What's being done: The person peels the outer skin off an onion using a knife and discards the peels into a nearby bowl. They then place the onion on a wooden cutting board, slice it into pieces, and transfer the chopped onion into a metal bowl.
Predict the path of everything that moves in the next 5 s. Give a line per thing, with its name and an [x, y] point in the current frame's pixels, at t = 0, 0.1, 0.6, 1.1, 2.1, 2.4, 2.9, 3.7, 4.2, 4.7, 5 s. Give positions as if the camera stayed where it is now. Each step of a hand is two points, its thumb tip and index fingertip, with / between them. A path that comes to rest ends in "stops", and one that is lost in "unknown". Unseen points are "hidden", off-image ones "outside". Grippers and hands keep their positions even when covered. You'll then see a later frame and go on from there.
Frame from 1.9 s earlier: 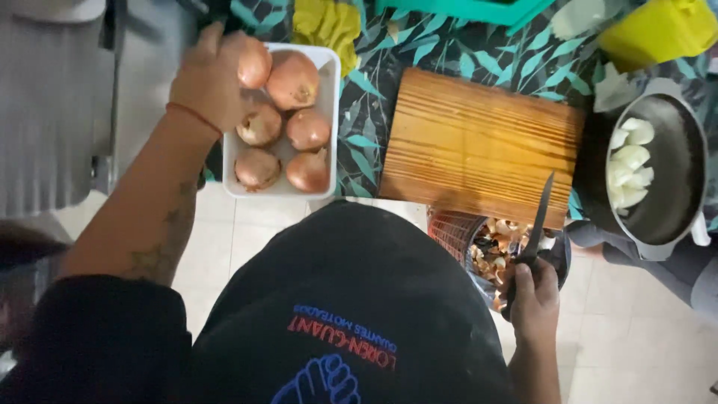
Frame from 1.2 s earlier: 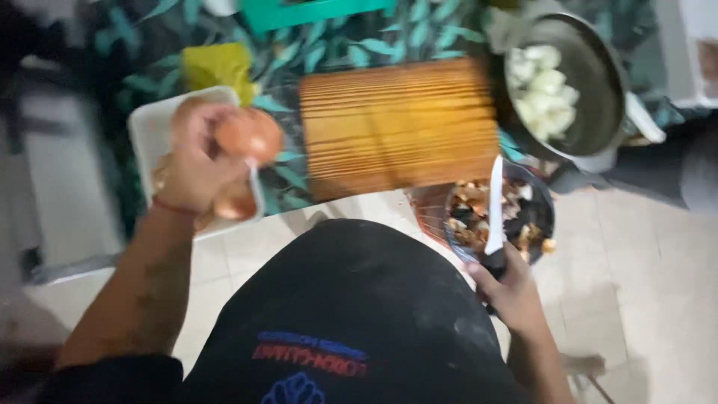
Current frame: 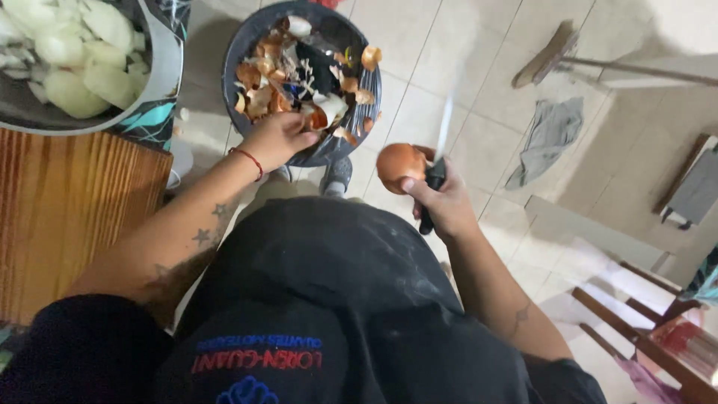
onion: [401, 167] [376, 161] [243, 158] [271, 201] [291, 213] [295, 198] [299, 163] [290, 149] [260, 170] [232, 161] [222, 154]
black-handled knife: [439, 155] [413, 155] [343, 128] [287, 173] [304, 171] [306, 168] [301, 157] [305, 131] [274, 159] [326, 110] [334, 101]
left hand: [317, 140]/[307, 125] [328, 142]/[334, 137] [226, 122]/[261, 127] [256, 146]/[294, 153] [249, 130]/[297, 139] [247, 127]/[297, 128] [254, 123]/[284, 96] [300, 141]/[276, 107] [263, 140]/[270, 140] [246, 167]/[238, 134] [220, 142]/[232, 137]
right hand: [400, 182]/[416, 151] [374, 181]/[394, 141] [358, 155]/[345, 161] [277, 251]/[316, 176] [292, 260]/[337, 185] [290, 247]/[327, 178] [295, 187]/[311, 189] [310, 155]/[337, 180] [292, 184]/[315, 178] [322, 131]/[353, 121] [344, 123]/[358, 110]

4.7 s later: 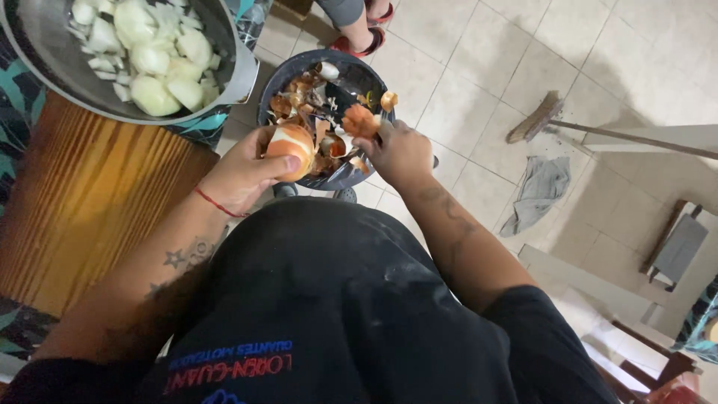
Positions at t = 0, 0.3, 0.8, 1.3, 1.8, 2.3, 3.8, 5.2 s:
onion: [289, 150] [281, 146] [319, 159] [340, 180] [344, 177] [347, 168] [303, 140] [332, 152]
black-handled knife: [361, 126] [364, 124] [358, 136] [357, 155] [355, 171] [355, 167] [365, 139] [354, 159]
left hand: [299, 158]/[292, 133] [281, 135]/[283, 137] [319, 197]/[323, 124] [335, 221]/[354, 149] [338, 217]/[348, 134] [348, 201]/[347, 123] [324, 168]/[298, 112] [341, 187]/[340, 119]
right hand: [357, 142]/[382, 138] [370, 143]/[383, 134] [345, 180]/[356, 149] [340, 232]/[380, 163] [352, 219]/[369, 174] [349, 205]/[368, 182] [359, 141]/[377, 146] [369, 185]/[376, 180]

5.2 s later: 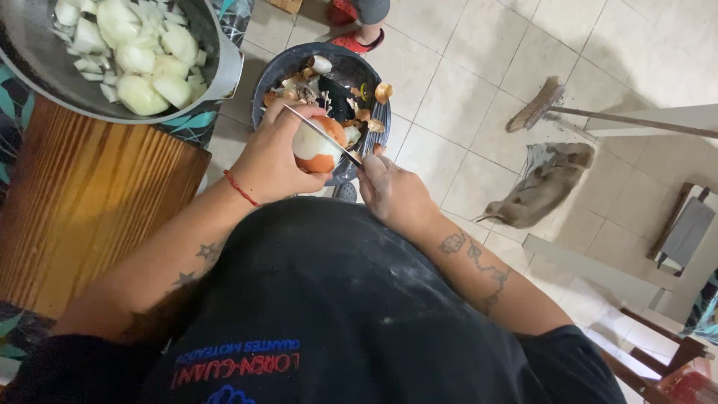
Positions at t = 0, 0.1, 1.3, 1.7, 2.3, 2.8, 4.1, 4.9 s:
onion: [319, 145] [320, 146] [329, 141] [339, 142] [352, 139] [356, 136] [345, 146] [343, 145]
black-handled knife: [342, 150] [344, 153] [349, 140] [351, 145] [386, 120] [385, 130] [377, 123] [374, 133]
left hand: [329, 180]/[325, 110] [329, 179]/[325, 112] [338, 173]/[326, 129] [334, 174]/[330, 139] [350, 169]/[345, 135] [356, 166]/[348, 156] [322, 159]/[326, 148] [332, 172]/[315, 136]
right hand: [358, 176]/[366, 171] [358, 180]/[366, 177] [357, 171]/[364, 170] [359, 168]/[364, 165] [354, 144]/[364, 126] [356, 133]/[362, 118] [337, 160]/[349, 119] [340, 146]/[352, 118]

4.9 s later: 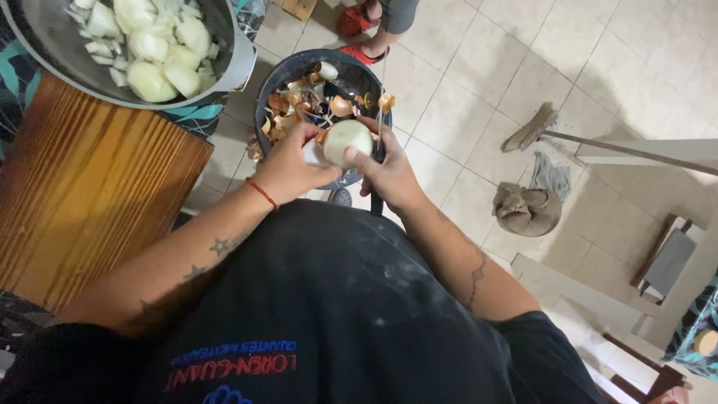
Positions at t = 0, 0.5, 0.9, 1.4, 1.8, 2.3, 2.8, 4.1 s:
onion: [348, 144] [343, 151] [343, 155] [347, 150] [347, 149] [378, 145] [380, 153] [400, 170]
black-handled knife: [379, 135] [375, 127] [374, 132] [377, 137] [373, 135] [406, 133] [406, 133] [424, 154]
left hand: [335, 170]/[320, 134] [333, 174]/[325, 137] [327, 170]/[325, 145] [324, 153]/[326, 148] [328, 154]/[330, 146] [328, 156]/[332, 158] [320, 148]/[323, 148] [298, 138]/[292, 138]
right hand: [346, 144]/[359, 119] [338, 151]/[352, 136] [343, 147]/[354, 144] [333, 170]/[357, 126] [331, 169]/[354, 123] [399, 139]/[366, 141] [415, 141]/[360, 144] [417, 168]/[391, 168]

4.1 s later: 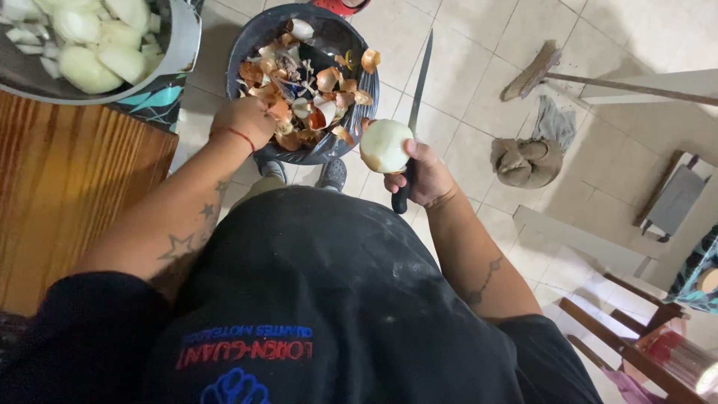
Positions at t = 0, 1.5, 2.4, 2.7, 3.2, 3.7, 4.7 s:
onion: [386, 146] [357, 163] [345, 160] [346, 162] [333, 168] [338, 158] [339, 151]
black-handled knife: [412, 126] [381, 148] [376, 135] [372, 141] [353, 133] [361, 124] [369, 123]
left hand: [272, 116]/[267, 117] [342, 151]/[349, 134] [322, 155]/[322, 135] [328, 158]/[325, 142] [307, 152]/[313, 144] [314, 147]/[310, 139] [312, 145]/[306, 135]
right hand: [405, 143]/[376, 144] [354, 198]/[357, 120] [347, 179]/[351, 131] [335, 182]/[346, 140] [323, 196]/[333, 142] [327, 190]/[339, 131] [324, 181]/[340, 128]

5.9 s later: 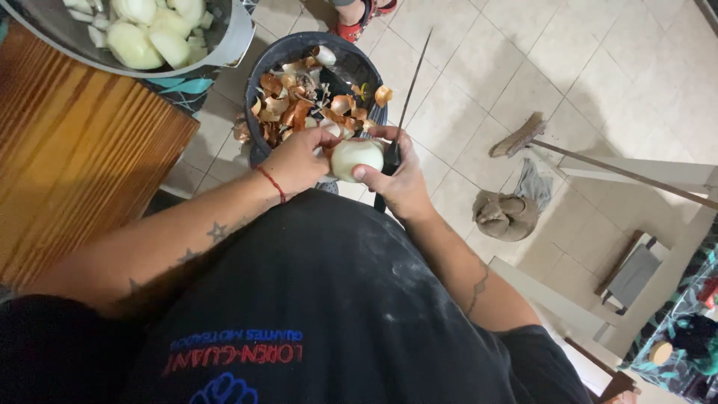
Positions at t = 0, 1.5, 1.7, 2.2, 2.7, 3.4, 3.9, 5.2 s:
onion: [357, 159] [360, 150] [355, 154] [365, 150] [364, 149] [361, 144] [364, 141] [354, 146]
black-handled knife: [398, 130] [390, 132] [378, 141] [394, 141] [394, 141] [400, 136] [401, 138] [395, 132]
left hand: [331, 160]/[339, 143] [337, 160]/[342, 131] [338, 150]/[337, 136] [340, 152]/[342, 133] [339, 147]/[335, 136] [322, 134]/[315, 128] [348, 149]/[337, 128] [324, 152]/[325, 138]
right hand: [356, 168]/[374, 130] [340, 170]/[373, 126] [338, 175]/[373, 129] [342, 168]/[382, 123] [344, 166]/[384, 124] [350, 157]/[381, 122] [347, 161]/[387, 122] [344, 162]/[374, 126]

